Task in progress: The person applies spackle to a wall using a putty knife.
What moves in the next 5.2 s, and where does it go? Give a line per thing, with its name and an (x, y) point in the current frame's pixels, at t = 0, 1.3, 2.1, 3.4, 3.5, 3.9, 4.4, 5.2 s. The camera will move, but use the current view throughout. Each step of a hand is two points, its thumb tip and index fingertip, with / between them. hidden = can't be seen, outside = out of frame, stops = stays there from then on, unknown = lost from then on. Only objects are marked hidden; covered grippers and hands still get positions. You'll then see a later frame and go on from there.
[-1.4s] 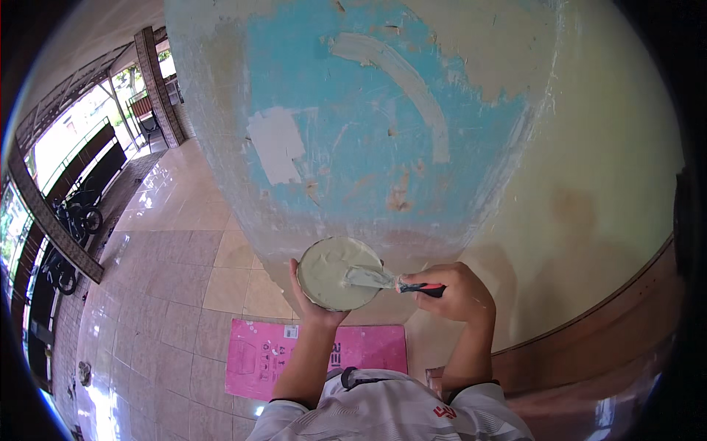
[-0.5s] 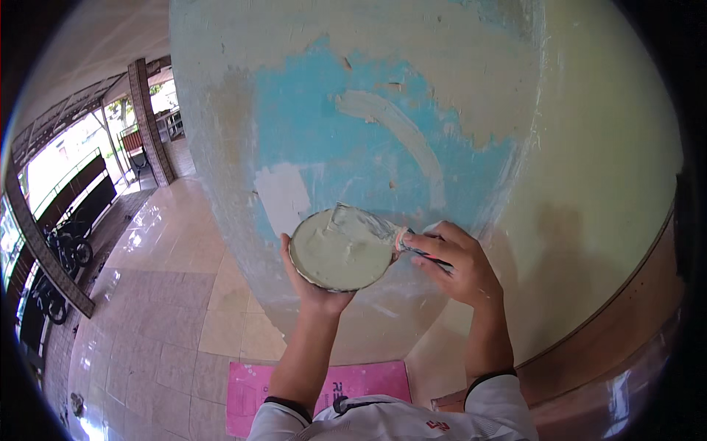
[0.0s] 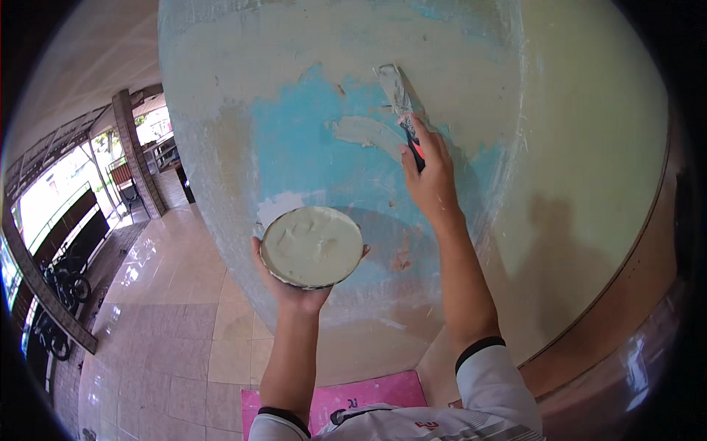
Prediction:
round container of spackle: (312, 247) (289, 258) (286, 261) stops
putty knife with red and black handle: (403, 115) (390, 151) (391, 152) (373, 133) (372, 157) (368, 138) (380, 157) (384, 128)
left hand: (255, 239)/(300, 209) (236, 250)/(276, 222) (235, 256)/(275, 227) (237, 260)/(277, 234) (236, 261)/(276, 234) (236, 260)/(274, 235) (238, 261)/(277, 237) (240, 258)/(288, 233)
right hand: (404, 151)/(411, 115) (381, 170)/(393, 148) (381, 170)/(392, 150) (365, 157)/(375, 138) (363, 176)/(373, 155) (358, 161)/(368, 142) (368, 176)/(380, 157) (371, 146)/(384, 130)

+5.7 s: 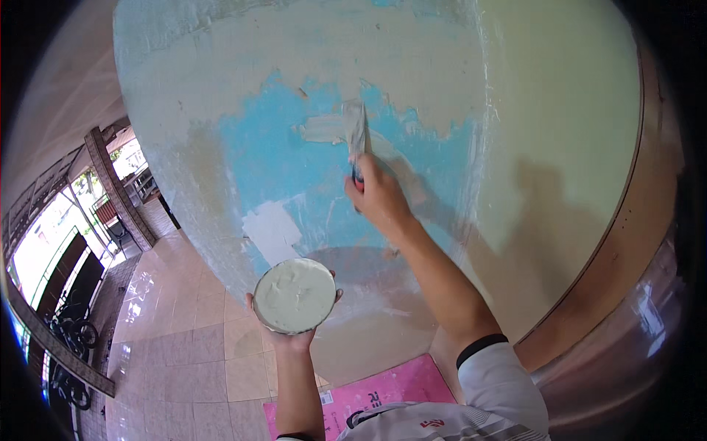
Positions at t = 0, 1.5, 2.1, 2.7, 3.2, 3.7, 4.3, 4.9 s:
round container of spackle: (294, 295) hidden (313, 328) (314, 326) (319, 324) (318, 321) (316, 316) (312, 309)
putty knife with red and black handle: (356, 149) (350, 300) (356, 308) (363, 309) (358, 308) (352, 301) (343, 287) (336, 291)
right hand: (349, 181)/(358, 159) (374, 305)/(361, 295) (380, 311)/(364, 299) (385, 308)/(373, 298) (383, 303)/(367, 301) (377, 294)/(360, 287) (372, 301)/(356, 277) (361, 302)/(355, 278)

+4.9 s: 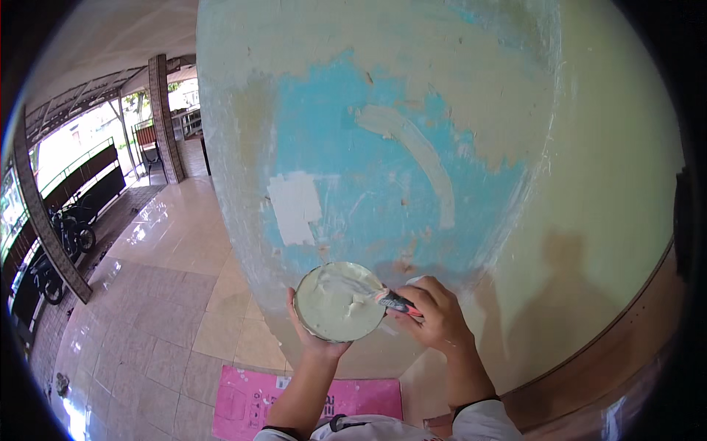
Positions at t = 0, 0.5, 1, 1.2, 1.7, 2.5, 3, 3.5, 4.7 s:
round container of spackle: (340, 302) (331, 295) (327, 297) (322, 297) (326, 300) (322, 301) (323, 301) (323, 302) (314, 302)
putty knife with red and black handle: (376, 294) (386, 243) (399, 152) (407, 156) (417, 155) (416, 153) (412, 151) (417, 149) (413, 180)
left hand: (288, 291)/(326, 269) (281, 282)/(328, 260) (280, 288)/(325, 264) (277, 291)/(318, 266) (282, 290)/(324, 271) (278, 292)/(322, 271) (280, 293)/(324, 271) (280, 294)/(322, 272) (274, 297)/(312, 275)
right hand: (393, 311)/(400, 289) (394, 268)/(392, 246) (388, 188)/(416, 154) (393, 188)/(415, 157) (398, 184)/(419, 157) (398, 183)/(419, 157) (398, 183)/(415, 156) (402, 179)/(418, 153) (401, 203)/(413, 178)

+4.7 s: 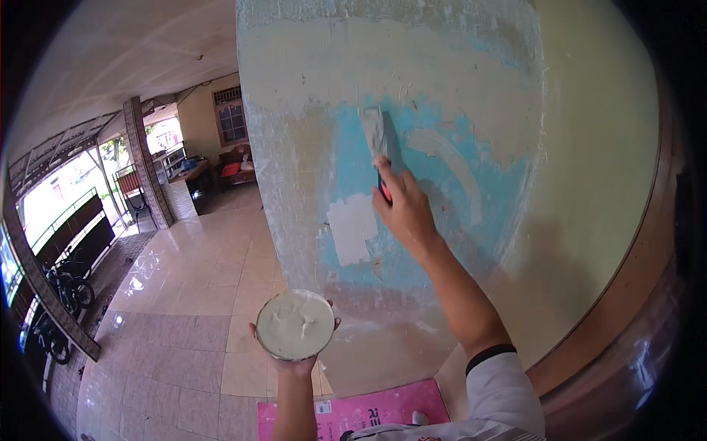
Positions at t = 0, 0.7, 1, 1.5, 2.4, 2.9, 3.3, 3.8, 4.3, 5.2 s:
putty knife with red and black handle: (380, 157) (365, 130) (387, 143) (405, 123) (394, 120) (392, 112) (391, 125) (387, 122) (376, 111) (368, 126)
right hand: (373, 187)/(378, 153) (364, 169)/(368, 137) (378, 180)/(385, 148) (390, 162)/(404, 128) (382, 160)/(392, 128) (383, 152)/(392, 119) (382, 164)/(389, 129) (381, 161)/(386, 129) (372, 152)/(376, 118) (367, 168)/(369, 136)

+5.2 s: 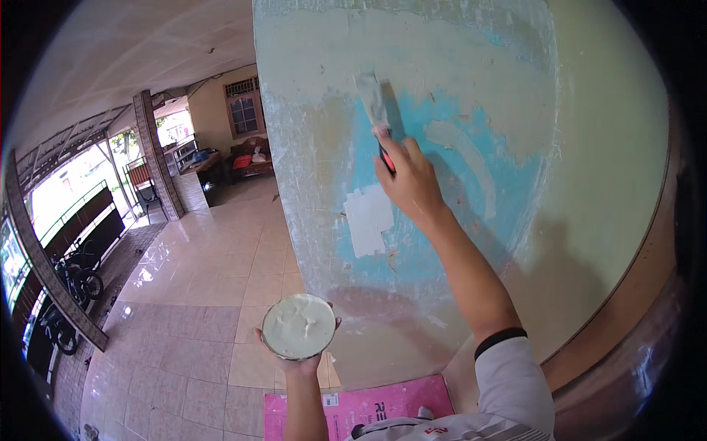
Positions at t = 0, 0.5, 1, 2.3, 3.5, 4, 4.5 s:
round container of spackle: (298, 326) (298, 325) (299, 326) (322, 343) (324, 334) stops
putty knife with red and black handle: (380, 125) (371, 122) (373, 117) (398, 311) (410, 328) (397, 330) (402, 329)
left hand: (252, 333)/(288, 300) (251, 332)/(283, 300) (252, 330)/(285, 300) (260, 332)/(304, 302) stops
right hand: (379, 168)/(381, 135) (376, 164)/(373, 133) (377, 159)/(375, 128) (432, 317)/(415, 297) (457, 337)/(420, 317) (445, 333)/(414, 313) (441, 338)/(414, 321)

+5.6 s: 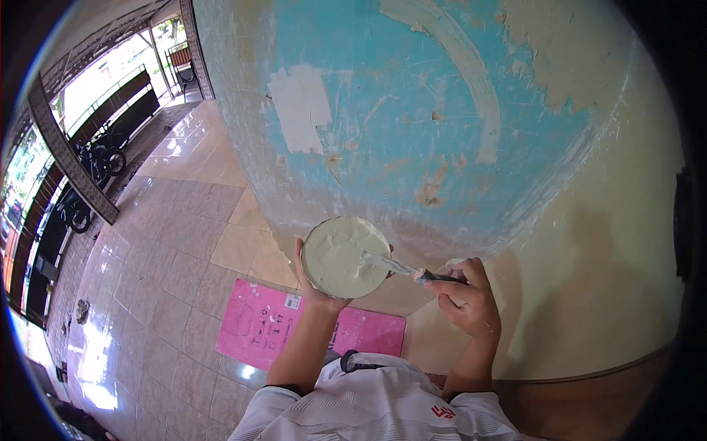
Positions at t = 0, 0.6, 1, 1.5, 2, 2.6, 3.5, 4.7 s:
round container of spackle: (346, 257) (349, 259) (349, 257) (342, 257) (283, 243) (257, 242) (270, 243) (276, 243)
putty knife with red and black handle: (413, 272) (418, 265) (410, 269) (411, 237) (390, 79) (458, 66) (470, 38) (444, 89)
left hand: (297, 241)/(340, 223) (298, 241)/(341, 223) (296, 241)/(338, 223) (293, 238)/(343, 221) (232, 227)/(288, 204) (210, 226)/(262, 206) (225, 224)/(274, 207) (234, 227)/(281, 211)
right hand: (443, 294)/(429, 284) (439, 290)/(436, 268) (439, 279)/(419, 269) (425, 264)/(419, 232) (395, 118)/(408, 82) (431, 102)/(466, 69) (442, 82)/(479, 48) (422, 123)/(452, 86)

